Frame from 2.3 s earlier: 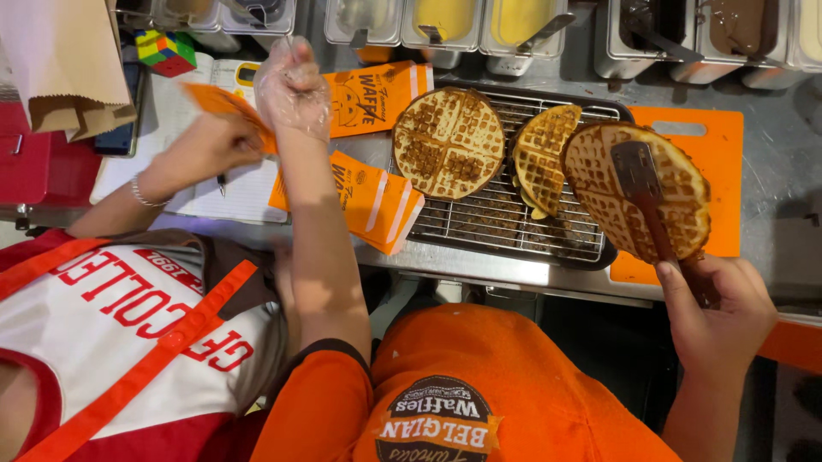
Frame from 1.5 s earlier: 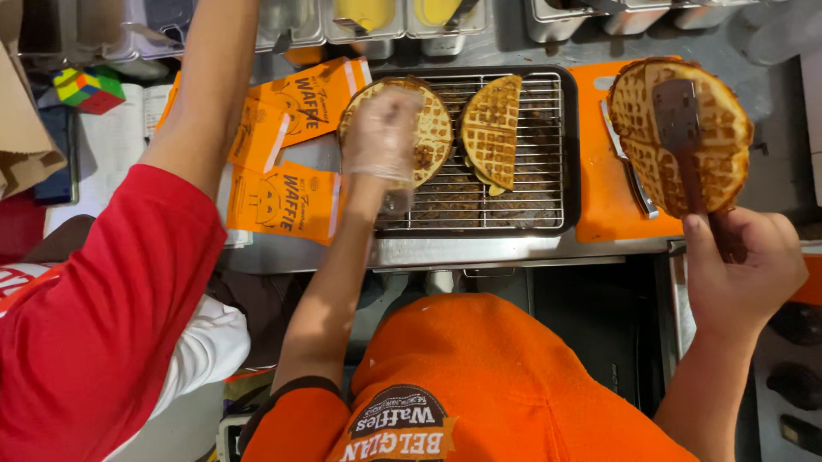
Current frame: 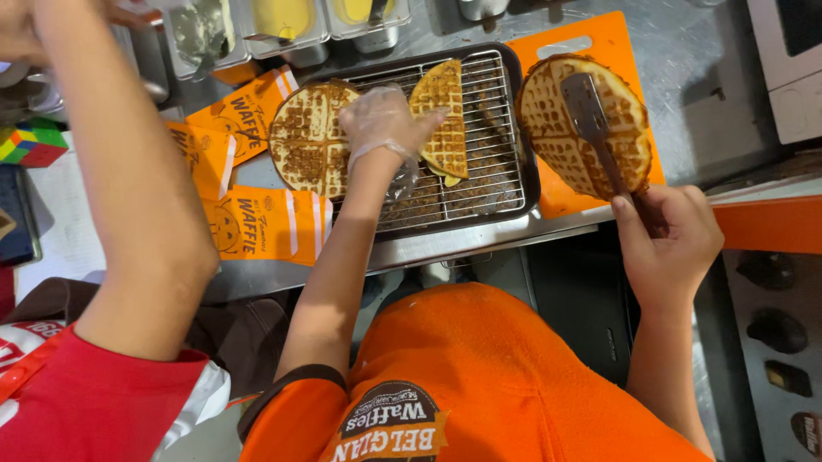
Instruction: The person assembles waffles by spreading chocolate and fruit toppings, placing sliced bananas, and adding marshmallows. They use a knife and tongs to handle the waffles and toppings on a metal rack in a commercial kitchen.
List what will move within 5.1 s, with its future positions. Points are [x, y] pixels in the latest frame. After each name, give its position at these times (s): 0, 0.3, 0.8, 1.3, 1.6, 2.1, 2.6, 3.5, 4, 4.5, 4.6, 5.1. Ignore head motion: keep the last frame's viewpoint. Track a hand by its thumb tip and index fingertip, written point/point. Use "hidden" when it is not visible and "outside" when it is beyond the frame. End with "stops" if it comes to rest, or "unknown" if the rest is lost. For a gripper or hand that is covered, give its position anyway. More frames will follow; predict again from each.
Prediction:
golden round waffle: [584, 127] [590, 129] [556, 121] [441, 155] [363, 186] [283, 229] [175, 181] [146, 141] [141, 138] [139, 146] [157, 147] [349, 166]
folded half-moon filled waffle: [441, 119] [458, 113] [443, 112] [429, 111] stops
slotted metal tongs: [605, 151] [608, 153] [594, 153] [567, 117] [613, 103] [567, 100] stops
metal cream spatula: hidden hidden hidden hidden hidden [154, 66] [144, 47] [130, 22] [128, 32] outside outside [385, 167]
left hand: [449, 110]/[405, 120] [467, 103]/[424, 102] [455, 62]/[480, 67] [401, 180]/[436, 150] [319, 195]/[364, 162] [248, 257]/[265, 229] [149, 207]/[164, 176] [109, 156]/[138, 134] [100, 152]/[134, 131] [88, 165]/[123, 140] [98, 172]/[132, 144] [277, 109]/[318, 109]
right hand: [621, 199]/[641, 202] [621, 200]/[642, 205] [610, 206]/[620, 211] [572, 182]/[580, 161] [617, 143]/[636, 130] [313, 146]/[305, 126] [172, 43]/[172, 41] [176, 18]/[181, 21] [174, 31]/[177, 33] outside outside [442, 199]/[428, 180]

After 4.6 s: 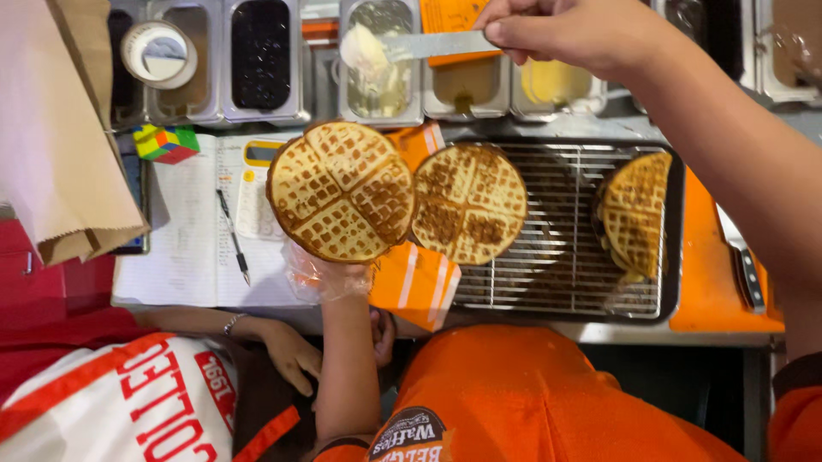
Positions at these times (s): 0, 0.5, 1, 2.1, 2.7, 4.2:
golden round waffle: [342, 191] [537, 253] [544, 238] [536, 237] [536, 237] [553, 239]
metal cream spatula: [437, 45] [612, 287] [669, 300] [616, 292] [639, 316] [591, 323]
left hand: [295, 216]/[313, 179] [497, 195]/[508, 181] [540, 200]/[540, 163] [539, 210]/[555, 181] [540, 208]/[553, 180] [551, 216]/[571, 185]
right hand: [489, 36]/[478, 42] [638, 314]/[631, 294] [671, 329]/[675, 310] [641, 317]/[621, 290] [651, 356]/[641, 323] [597, 361]/[595, 336]

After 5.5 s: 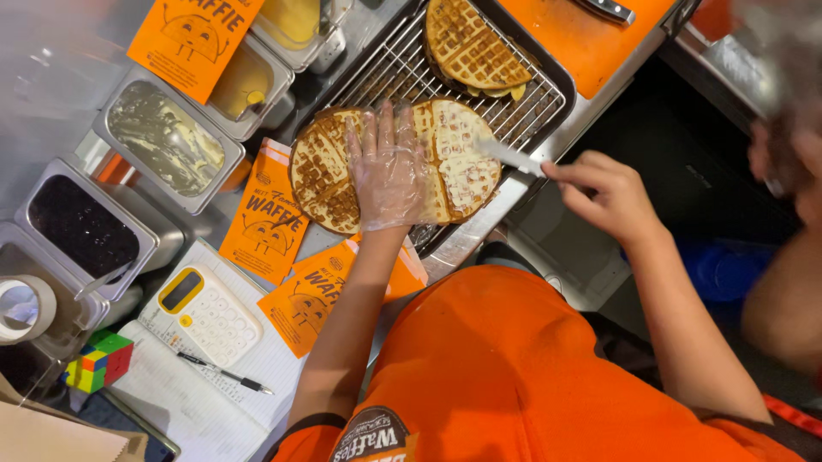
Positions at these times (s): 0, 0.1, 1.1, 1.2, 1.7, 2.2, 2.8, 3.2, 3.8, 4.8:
golden round waffle: [439, 160] [439, 157] [440, 154] [440, 157] [432, 165] [428, 167] [426, 182] [393, 198] [395, 195] [407, 194]
metal cream spatula: [520, 159] [519, 154] [493, 206] [511, 206] [549, 186] [483, 218] [530, 180] hidden hidden hidden
left hand: [418, 148]/[406, 104] [419, 146]/[407, 103] [418, 137]/[407, 100] [416, 137]/[404, 101] [408, 150]/[398, 113] [406, 149]/[399, 114] [403, 160]/[382, 124] [384, 226]/[357, 202] [370, 234]/[341, 223] [380, 212]/[342, 209]
right hand: [569, 185]/[550, 168] [570, 175]/[552, 157] [557, 224]/[523, 207] [579, 219]/[541, 203] [607, 194]/[578, 177] [552, 227]/[519, 215] [612, 184]/[573, 170] [237, 151]/[239, 145] [344, 19]/[328, 9] [585, 187]/[579, 181]

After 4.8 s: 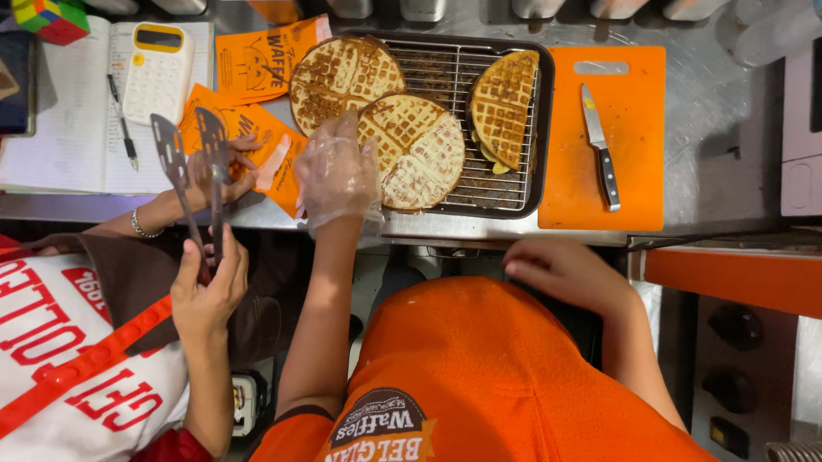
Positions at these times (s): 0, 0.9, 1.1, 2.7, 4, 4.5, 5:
golden round waffle: [406, 151] [408, 171] [399, 170] [398, 151] [423, 160] [442, 145] [451, 145]
left hand: [375, 142]/[351, 108] [384, 158]/[371, 141] [378, 158]/[380, 136] [426, 214]/[424, 206] [458, 231]/[460, 225] [493, 181]/[493, 189] [312, 204]/[315, 212]
right hand: [513, 264]/[511, 259] [509, 276]/[511, 276] [507, 276]/[509, 276] [510, 281]/[511, 279] [509, 283]/[509, 278] [509, 282]/[508, 276] [506, 278]/[505, 270]

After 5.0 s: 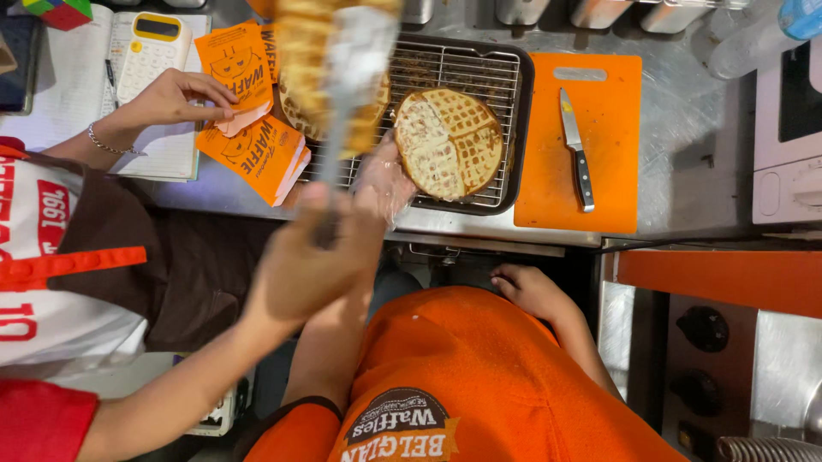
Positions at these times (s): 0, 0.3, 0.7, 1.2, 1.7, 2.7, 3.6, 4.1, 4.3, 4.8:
golden round waffle: [448, 144] [443, 138] [442, 125] [382, 97] [114, 143] [107, 72] outside [90, 31] [67, 16] outside
left hand: [310, 195]/[313, 202] [181, 226]/[190, 228] [226, 266]/[230, 262] [256, 266]/[254, 261] [181, 189]/[171, 180] [26, 101]/[6, 89] [27, 14]/outside [49, 69]/[63, 31] [28, 45]/[23, 10] outside
right hand: [495, 282]/[494, 276] [495, 282]/[493, 277] [493, 281]/[492, 277] [501, 265]/[486, 262] outside outside outside outside outside outside

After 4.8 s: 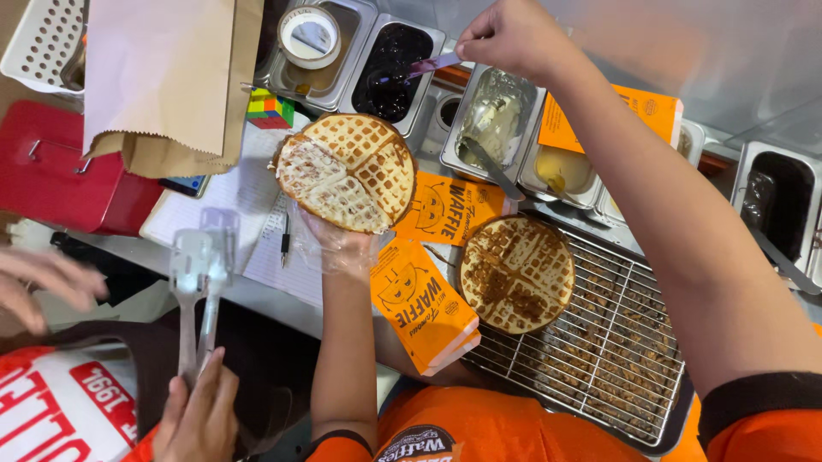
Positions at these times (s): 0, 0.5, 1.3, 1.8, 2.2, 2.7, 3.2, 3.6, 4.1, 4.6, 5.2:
golden round waffle: [345, 173] [347, 165] [338, 164] [347, 156] [351, 125] [377, 145] [502, 249] [624, 340] [652, 350] [645, 334] [644, 333]
metal jam spatula: [430, 64] [426, 52] [427, 53] [422, 46] [419, 42] [455, 91] [645, 315] [697, 404] [680, 392] [652, 388] [692, 374]
left hand: [284, 193]/[325, 157] [196, 372]/[221, 333] [253, 256]/[281, 220] [339, 178]/[291, 133] [367, 141]/[297, 94] [362, 193]/[313, 135] [446, 225]/[475, 209] [633, 253]/[636, 285] [614, 395]/[644, 384] [602, 382]/[627, 374] [594, 377]/[612, 369]
right hand: [462, 54]/[464, 52] [463, 40]/[462, 38] [462, 46]/[464, 47] [471, 41]/[470, 43] [471, 40]/[468, 41] [508, 103]/[509, 89] [693, 382]/[697, 369] outside/[719, 452] [689, 442]/[696, 429] [682, 445]/[684, 429] [704, 438]/[704, 425]

